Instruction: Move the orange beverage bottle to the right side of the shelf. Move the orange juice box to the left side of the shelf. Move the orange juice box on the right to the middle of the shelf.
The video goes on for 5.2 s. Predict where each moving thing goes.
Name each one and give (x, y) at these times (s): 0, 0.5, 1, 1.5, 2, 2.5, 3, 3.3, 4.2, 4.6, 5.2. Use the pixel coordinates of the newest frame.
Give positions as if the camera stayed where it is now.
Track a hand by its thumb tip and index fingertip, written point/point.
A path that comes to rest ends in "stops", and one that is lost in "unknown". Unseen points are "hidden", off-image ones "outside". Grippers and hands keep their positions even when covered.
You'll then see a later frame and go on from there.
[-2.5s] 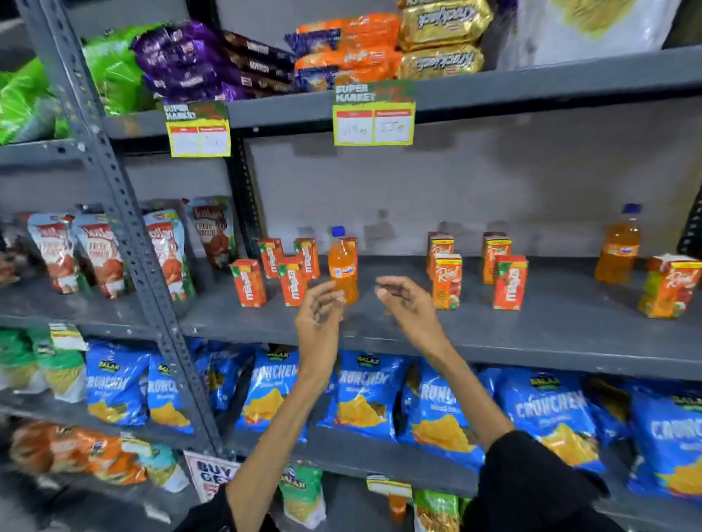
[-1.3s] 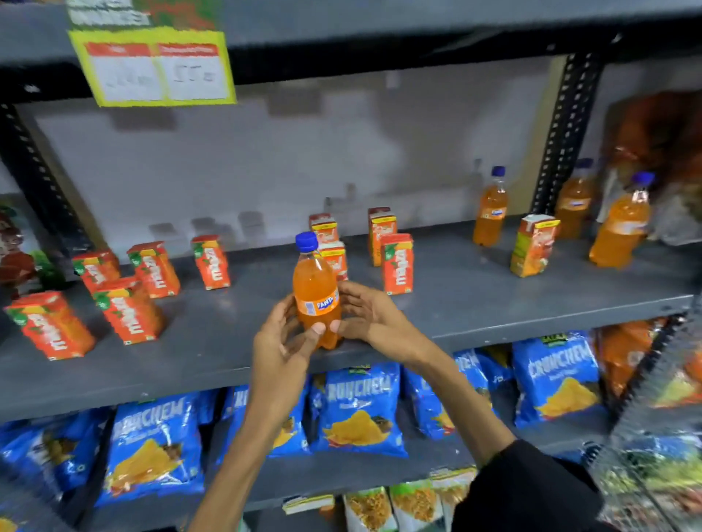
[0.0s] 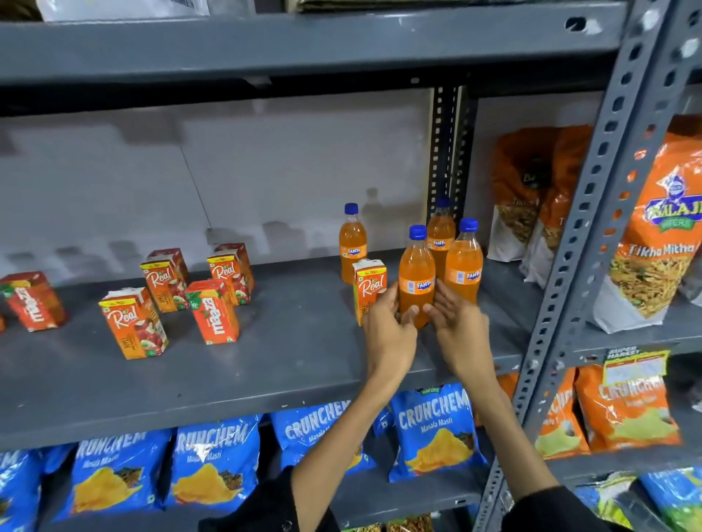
red-orange Maaza juice box: (214, 312) (214, 312) (217, 311) (206, 321) (25, 367) outside stops
orange Real juice box: (370, 291) (370, 291) (370, 291) (370, 291) (370, 291) (370, 291) (370, 291) (370, 291) (371, 290) (342, 298) (210, 317)
left hand: (418, 308)/(406, 280) (288, 328)/(293, 317) (206, 338)/(201, 309) (201, 344)/(198, 316) (7, 397)/outside outside outside (13, 405)/outside (368, 317)/(352, 286) (330, 317)/(322, 290) (201, 340)/(197, 311)
right hand: (427, 310)/(433, 278) (336, 320)/(334, 300) (216, 332)/(231, 295) (205, 344)/(212, 313) (31, 394)/(29, 356) outside outside/(21, 328) (64, 382)/(65, 361) (381, 317)/(378, 296) (351, 317)/(347, 294) (227, 338)/(227, 309)

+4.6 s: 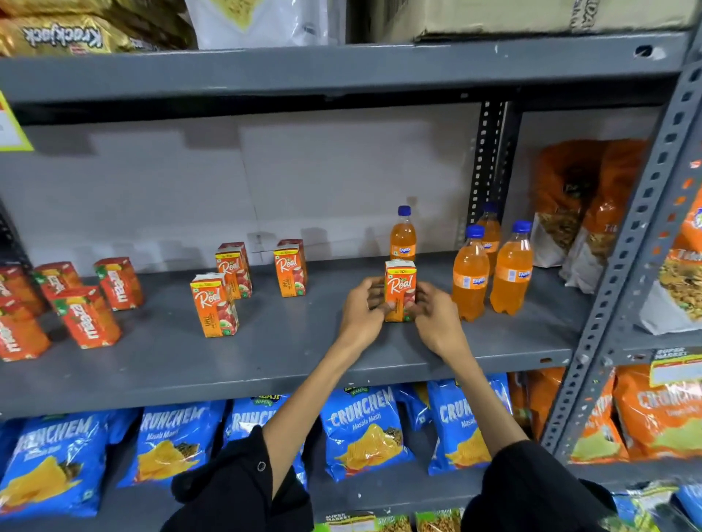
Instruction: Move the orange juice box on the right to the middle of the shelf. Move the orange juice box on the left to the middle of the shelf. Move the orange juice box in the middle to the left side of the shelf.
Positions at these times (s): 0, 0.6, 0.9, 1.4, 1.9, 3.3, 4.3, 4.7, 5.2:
orange Real juice box: (400, 291) (281, 302) (291, 300) (286, 301) stops
left hand: (389, 307)/(381, 283) (275, 321)/(269, 296) (284, 318)/(279, 294) (201, 336)/(193, 312) outside (22, 343)/outside (246, 323)/(198, 311) (234, 323)/(194, 316) (237, 321)/(199, 313)
right hand: (409, 308)/(405, 287) (297, 321)/(296, 296) (300, 318)/(304, 294) (254, 322)/(262, 298) (53, 343)/(95, 311) (53, 349)/(107, 324) (260, 332)/(325, 307) (264, 330)/(306, 311) (264, 328)/(306, 309)

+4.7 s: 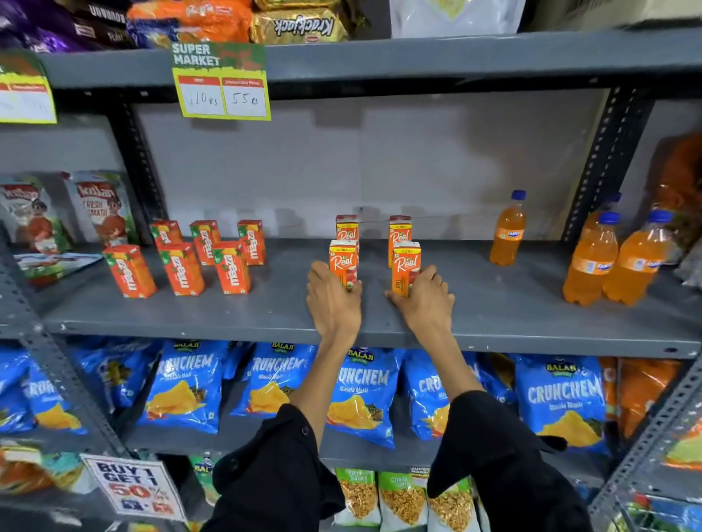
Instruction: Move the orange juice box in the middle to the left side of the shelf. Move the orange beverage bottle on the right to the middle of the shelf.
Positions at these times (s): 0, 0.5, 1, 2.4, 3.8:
orange Fanta bottle with blue cap: (591, 261) (591, 261) (591, 261) (596, 258) (545, 256)
orange Fanta bottle with blue cap: (638, 261) (638, 261) (638, 261) (655, 255) (663, 257)
left hand: (360, 284)/(329, 274) (363, 282)/(333, 272) (364, 284)/(332, 271) (610, 290)/(575, 269) (567, 287)/(525, 265)
right hand: (385, 292)/(422, 280) (385, 291)/(421, 279) (384, 292)/(423, 276) (607, 287)/(647, 273) (620, 283)/(660, 265)

